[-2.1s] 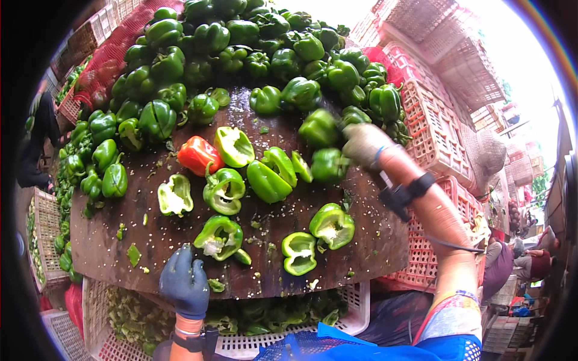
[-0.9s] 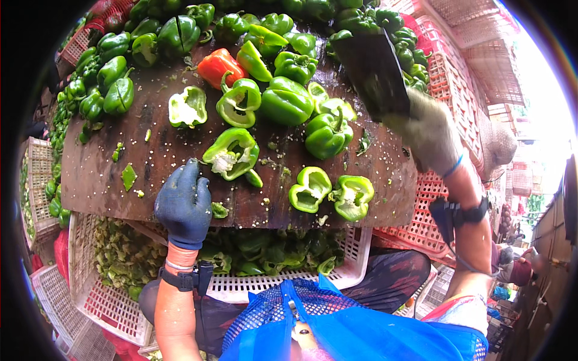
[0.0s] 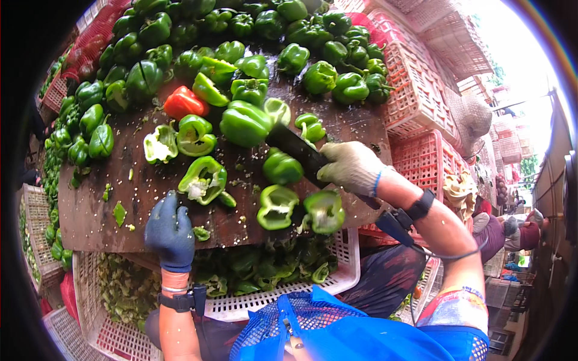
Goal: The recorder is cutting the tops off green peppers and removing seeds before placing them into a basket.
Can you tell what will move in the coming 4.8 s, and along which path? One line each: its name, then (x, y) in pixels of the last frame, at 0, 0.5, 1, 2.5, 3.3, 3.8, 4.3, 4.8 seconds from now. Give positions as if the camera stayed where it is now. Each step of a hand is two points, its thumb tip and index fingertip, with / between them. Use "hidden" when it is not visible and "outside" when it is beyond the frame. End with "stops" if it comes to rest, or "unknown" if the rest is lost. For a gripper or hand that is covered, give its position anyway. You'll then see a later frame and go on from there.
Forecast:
cleaver with wooden handle: (298, 152) (352, 97) (347, 44) (399, 69) (356, 48) (298, 48) (302, 35) (308, 21)
left hand: (177, 211)/(172, 195) (178, 213)/(171, 198) (179, 217)/(170, 200) (173, 214)/(167, 199) (176, 221)/(169, 206) (180, 222)/(170, 206) (187, 218)/(179, 202) (183, 222)/(173, 206)
right hand: (322, 172)/(328, 166) (348, 107)/(352, 105) (333, 60)/(332, 60) (393, 86)/(394, 87) (348, 69)/(347, 66) (314, 73)/(312, 75) (285, 35)/(287, 36) (313, 44)/(317, 40)

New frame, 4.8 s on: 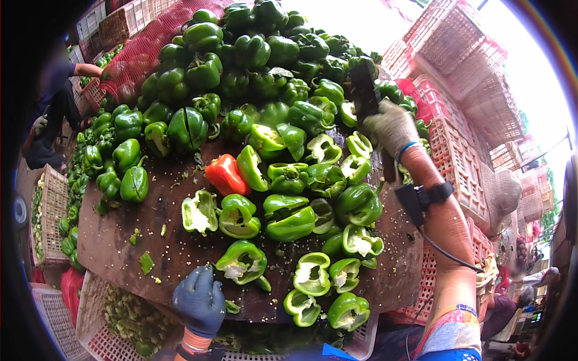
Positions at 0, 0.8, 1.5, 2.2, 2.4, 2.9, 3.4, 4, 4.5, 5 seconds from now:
cleaver with wooden handle: (365, 93) (347, 111) (403, 229) (406, 252) stops
left hand: (214, 286)/(207, 270) (212, 280)/(207, 266) (208, 284)/(200, 268) (240, 326)/(230, 298) (258, 339)/(260, 295) outside/(273, 342) outside/(277, 346) outside/(300, 343) (298, 355)/(293, 348) (214, 329)/(213, 315)
right hand: (369, 122)/(372, 116) (361, 137)/(363, 136) (413, 232)/(423, 227) (384, 212)/(388, 192) (324, 310)/(307, 308) (313, 348)/(301, 327) (316, 348)/(308, 309) outside/(284, 355) outside/(287, 354) (340, 338)/(356, 309)

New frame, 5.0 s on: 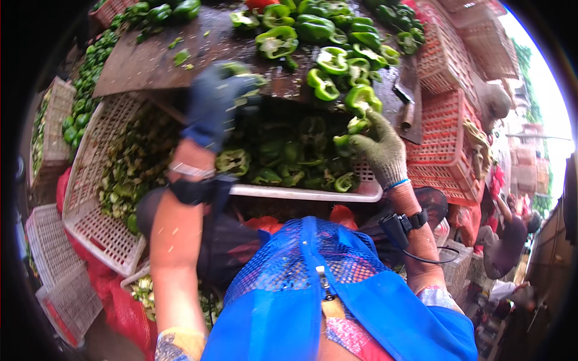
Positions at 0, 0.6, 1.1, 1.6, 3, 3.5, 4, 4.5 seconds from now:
green pepper half: (363, 100) (337, 104) (309, 124) (300, 138) hidden hidden hidden hidden
green pepper half: (322, 85) (322, 85) (322, 85) (322, 85) (312, 110) (318, 137) (288, 150) hidden
left hand: (243, 79)/(244, 72) (329, 120)/(318, 99) (309, 136)/(299, 121) (273, 87)/(266, 90) (306, 106)/(307, 95) (306, 130)/(301, 126) (258, 131)/(264, 119) (180, 86)/(169, 69)
right hand: (356, 131)/(368, 109) (344, 108)/(350, 96) (314, 131)/(316, 112) (316, 127)/(321, 111) (317, 98)/(313, 78) (322, 127)/(308, 111) (290, 142)/(275, 126) (364, 77)/(359, 63)

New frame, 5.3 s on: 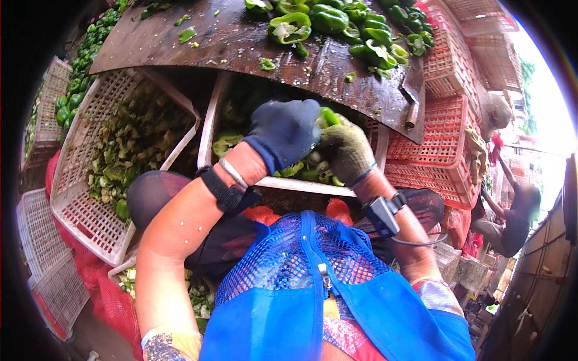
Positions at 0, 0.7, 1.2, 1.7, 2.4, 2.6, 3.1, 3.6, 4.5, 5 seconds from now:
green pepper half: (381, 55) (389, 54) (346, 76) (320, 50) (339, 51) (324, 61) (334, 84) (324, 91) (336, 111) hidden
left hand: (316, 123)/(308, 117) (222, 64)/(218, 41) (328, 104)/(333, 79) (324, 103)/(334, 76) (299, 56)/(298, 56) (305, 51)/(317, 55) (320, 103)/(325, 70) (322, 107)/(320, 76) (315, 90)/(317, 72) (319, 103)/(341, 79)
right hand: (321, 133)/(314, 118) (372, 66)/(384, 58) (355, 90)/(355, 62) (317, 106)/(314, 86) (335, 50)/(337, 33) (344, 58)/(337, 40) (354, 93)/(332, 67) (323, 101)/(316, 83) (348, 103)/(346, 81) (331, 103)/(324, 96)

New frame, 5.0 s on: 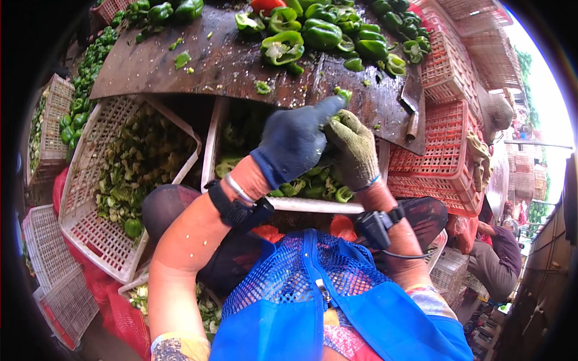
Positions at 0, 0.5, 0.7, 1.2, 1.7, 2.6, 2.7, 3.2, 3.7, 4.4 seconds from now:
green pepper half with white core: (283, 48) (283, 48) (283, 48) (283, 48) (283, 48) (293, 82) (305, 87) (311, 123) hidden hidden
large split green pepper: (322, 34) (322, 34) (322, 34) (322, 34) (322, 34) (322, 34) (322, 34) (322, 34) (317, 30) (330, 91)
left hand: (316, 127)/(338, 100) (262, 100)/(265, 73) (269, 109)/(279, 81) (251, 76)/(248, 69) (126, 116)/(111, 99) (282, 87)/(272, 77) (288, 90)/(281, 78) (238, 90)/(251, 60) (217, 98)/(214, 75) (324, 102)/(317, 67)
right hand: (329, 125)/(322, 117) (271, 145)/(262, 135) (282, 114)/(283, 100) (268, 78)/(260, 61) (289, 118)/(280, 98) (283, 86)/(284, 73) (293, 91)/(295, 79) (316, 122)/(305, 103) (318, 42)/(318, 22) (349, 99)/(345, 67)

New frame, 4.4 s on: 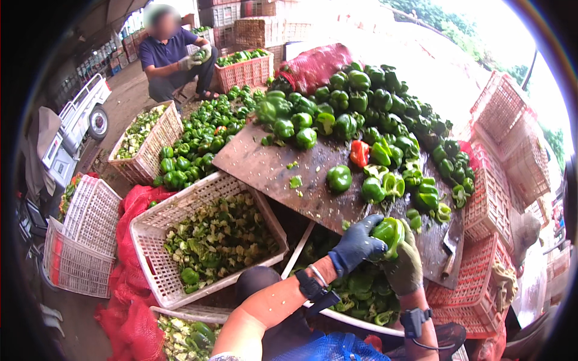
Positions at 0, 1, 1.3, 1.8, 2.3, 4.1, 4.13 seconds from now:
large split green pepper: (387, 237) (384, 254) (366, 280) hidden hidden hidden hidden
left hand: (382, 244)/(382, 218) (377, 254)/(381, 241) (369, 241)/(368, 236) (373, 245)/(376, 239) (311, 228)/(312, 228) (377, 252)/(378, 216) (376, 250)/(377, 216)
right hand: (398, 244)/(400, 219) (372, 273)/(375, 255) (374, 266)/(372, 250) (368, 260)/(365, 249) (351, 272)/(350, 260) (402, 242)/(394, 219) (402, 244)/(395, 220)

